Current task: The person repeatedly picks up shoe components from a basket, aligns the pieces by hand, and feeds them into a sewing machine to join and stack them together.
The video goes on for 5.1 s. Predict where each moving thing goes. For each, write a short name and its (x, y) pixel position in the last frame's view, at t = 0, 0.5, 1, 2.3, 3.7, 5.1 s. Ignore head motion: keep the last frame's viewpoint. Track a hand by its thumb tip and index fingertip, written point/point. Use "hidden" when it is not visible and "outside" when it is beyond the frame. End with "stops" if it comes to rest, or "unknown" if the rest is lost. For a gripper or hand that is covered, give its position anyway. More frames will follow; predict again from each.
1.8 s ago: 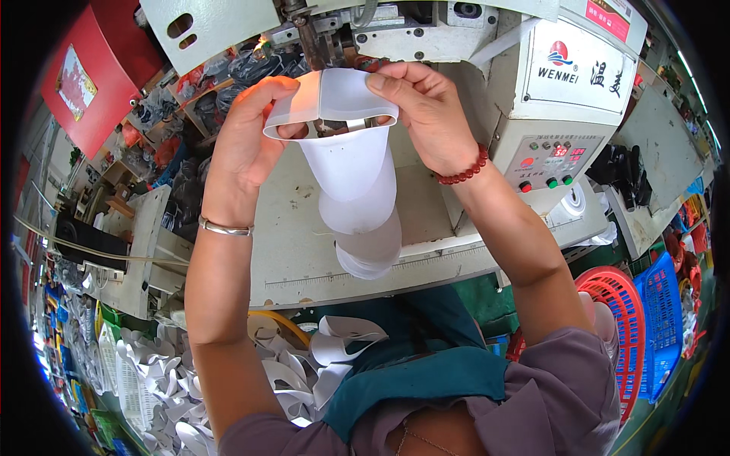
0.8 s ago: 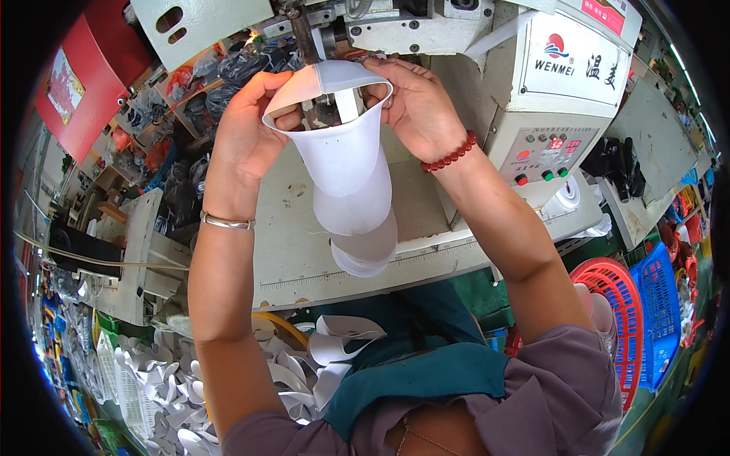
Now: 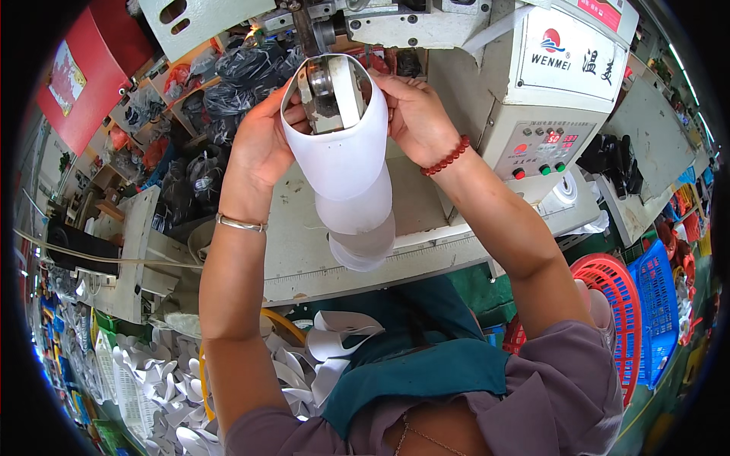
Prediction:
white fabric shoe upper: (335, 142) (343, 165) (348, 184) (351, 213) stops
white fabric shoe upper: (324, 340) (324, 340) (324, 340) (324, 340) (345, 348) (282, 285)
left hand: (285, 85)/(291, 99) (307, 129)/(316, 118) (309, 129)/(319, 116) (306, 236)/(311, 220) (332, 367)/(330, 353) (285, 305)/(280, 303)
right hand: (377, 72)/(360, 80) (368, 105)/(361, 121) (374, 106)/(366, 116) (370, 270)/(377, 263) (402, 254)/(397, 253) (431, 252)/(414, 239)

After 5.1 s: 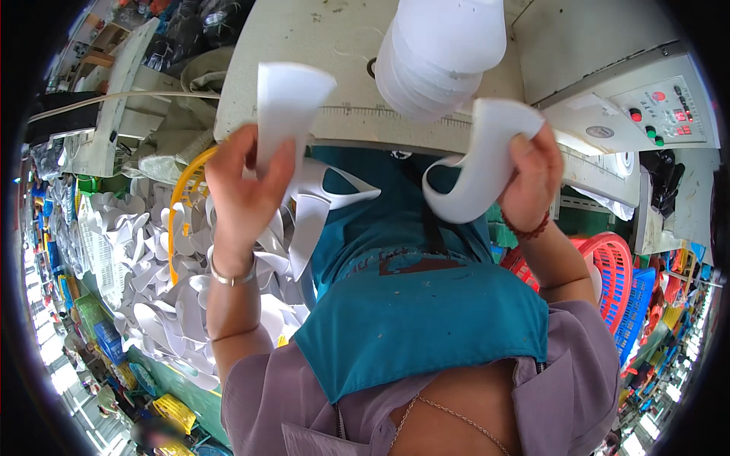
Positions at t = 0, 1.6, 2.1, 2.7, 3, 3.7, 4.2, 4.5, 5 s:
white fabric shoe upper: (485, 162) (628, 43) hidden hidden hidden hidden hidden hidden outside
white fabric shoe upper: (285, 114) (289, 7) stops
left hand: (281, 146)/(274, 142) (479, 16)/(512, 53) unknown
right hand: (519, 134)/(501, 109) (566, 41)/(536, 53) unknown

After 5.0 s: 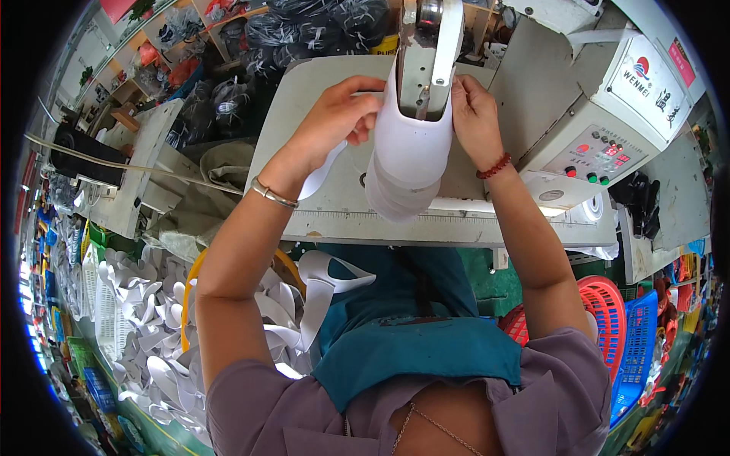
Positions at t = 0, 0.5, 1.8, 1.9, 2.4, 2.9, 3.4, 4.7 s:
white fabric shoe upper: (322, 173) (314, 178) (471, 57) (459, 61) (431, 62) (430, 46) (427, 45) (420, 75)
left hand: (374, 99)/(385, 93) (322, 146)/(319, 144) (421, 64)/(436, 53) (397, 38)/(419, 38) (376, 24)/(385, 26) (375, 2)/(390, 7) outside outside/(379, 10)
right hand: (451, 78)/(447, 84) (462, 127)/(461, 113) (499, 77)/(467, 70) (509, 50)/(498, 73) (492, 53)/(475, 45) (491, 33)/(480, 33) (489, 15)/(476, 13) (481, 26)/(458, 24)

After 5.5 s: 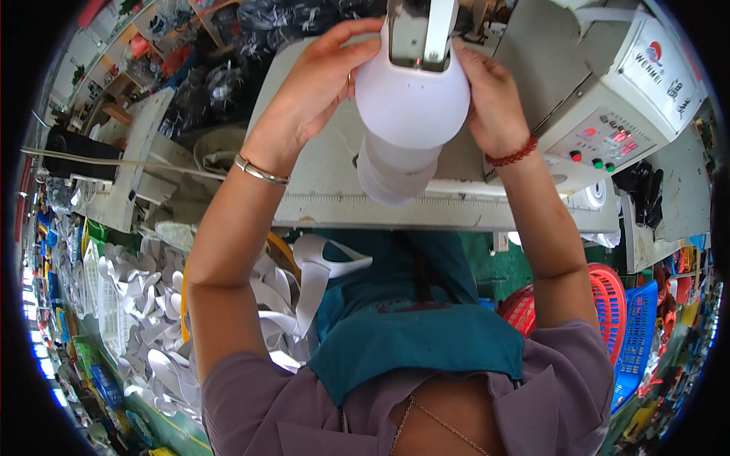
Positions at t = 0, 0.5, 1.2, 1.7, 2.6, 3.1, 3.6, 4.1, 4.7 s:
white fabric shoe upper: (412, 97) (408, 124) stops
white fabric shoe upper: (328, 255) (328, 255) (362, 250) (346, 282) (427, 28) (417, 18) (412, 23) (415, 27) (411, 54)
left hand: (378, 42)/(389, 30) (333, 179)/(346, 170) (316, 277)/(315, 256) (351, 240)/(351, 229) outside outside outside outside outside
right hand: (460, 45)/(441, 57) (404, 271)/(389, 261) (395, 251)/(392, 246) (412, 280)/(401, 276) (518, 15)/(497, 12) outside outside outside outside

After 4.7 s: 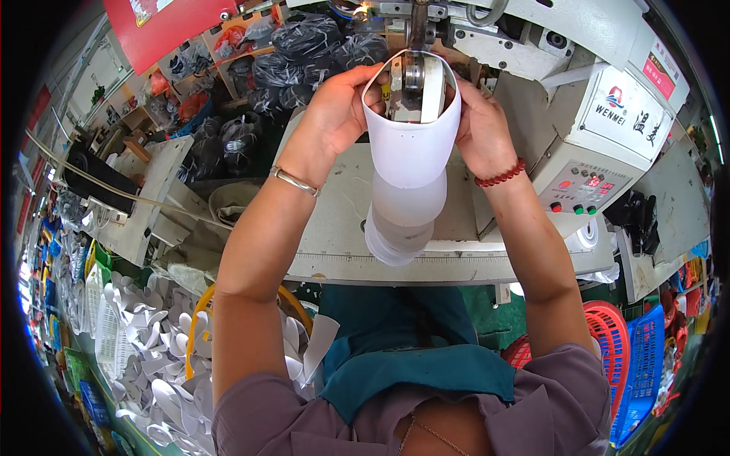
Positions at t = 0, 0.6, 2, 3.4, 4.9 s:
white fabric shoe upper: (411, 137) (410, 169) (412, 177) stops
white fabric shoe upper: hidden hidden (329, 331) (371, 340) (434, 224)
left hand: (376, 64)/(383, 76) (380, 130)/(394, 102) (332, 330)/(327, 319) (318, 327)/(315, 323) (389, 229)/(407, 219)
right hand: (460, 76)/(438, 76) (445, 103)/(437, 116) (401, 302)/(398, 299) (393, 349)/(380, 348) (497, 190)/(459, 194)

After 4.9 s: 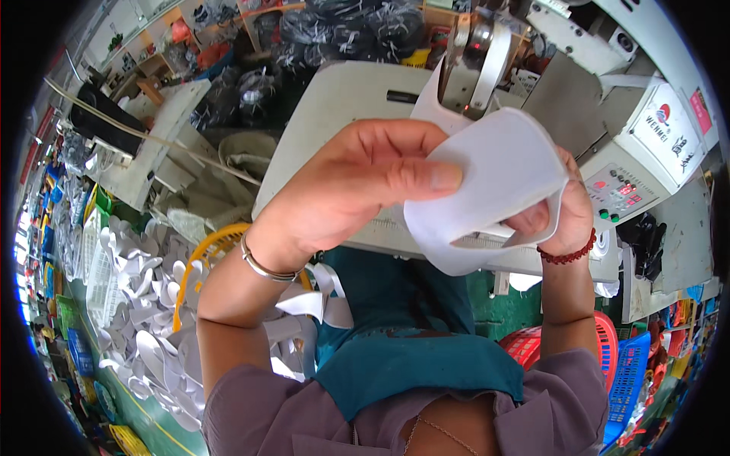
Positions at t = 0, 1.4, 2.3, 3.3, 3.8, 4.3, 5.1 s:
white fabric shoe upper: (488, 188) (461, 77) (456, 95) (449, 134) (447, 147) (446, 159) (446, 159)
white fabric shoe upper: (323, 299) (323, 299) (323, 299) (323, 299) (323, 299) (323, 299) (335, 306)
left hand: (448, 181)/(459, 178) (433, 4)/(455, 15) (430, 14)/(433, 28) (426, 66)/(436, 78) (451, 127)/(429, 69) (416, 162)/(421, 111) (320, 307)/(319, 299)
right hand: (554, 167)/(514, 163) (519, 39)/(504, 32) (514, 52)/(501, 43) (491, 79)/(477, 95) (467, 123)/(494, 78) (475, 172)/(499, 142) (349, 322)/(348, 305)

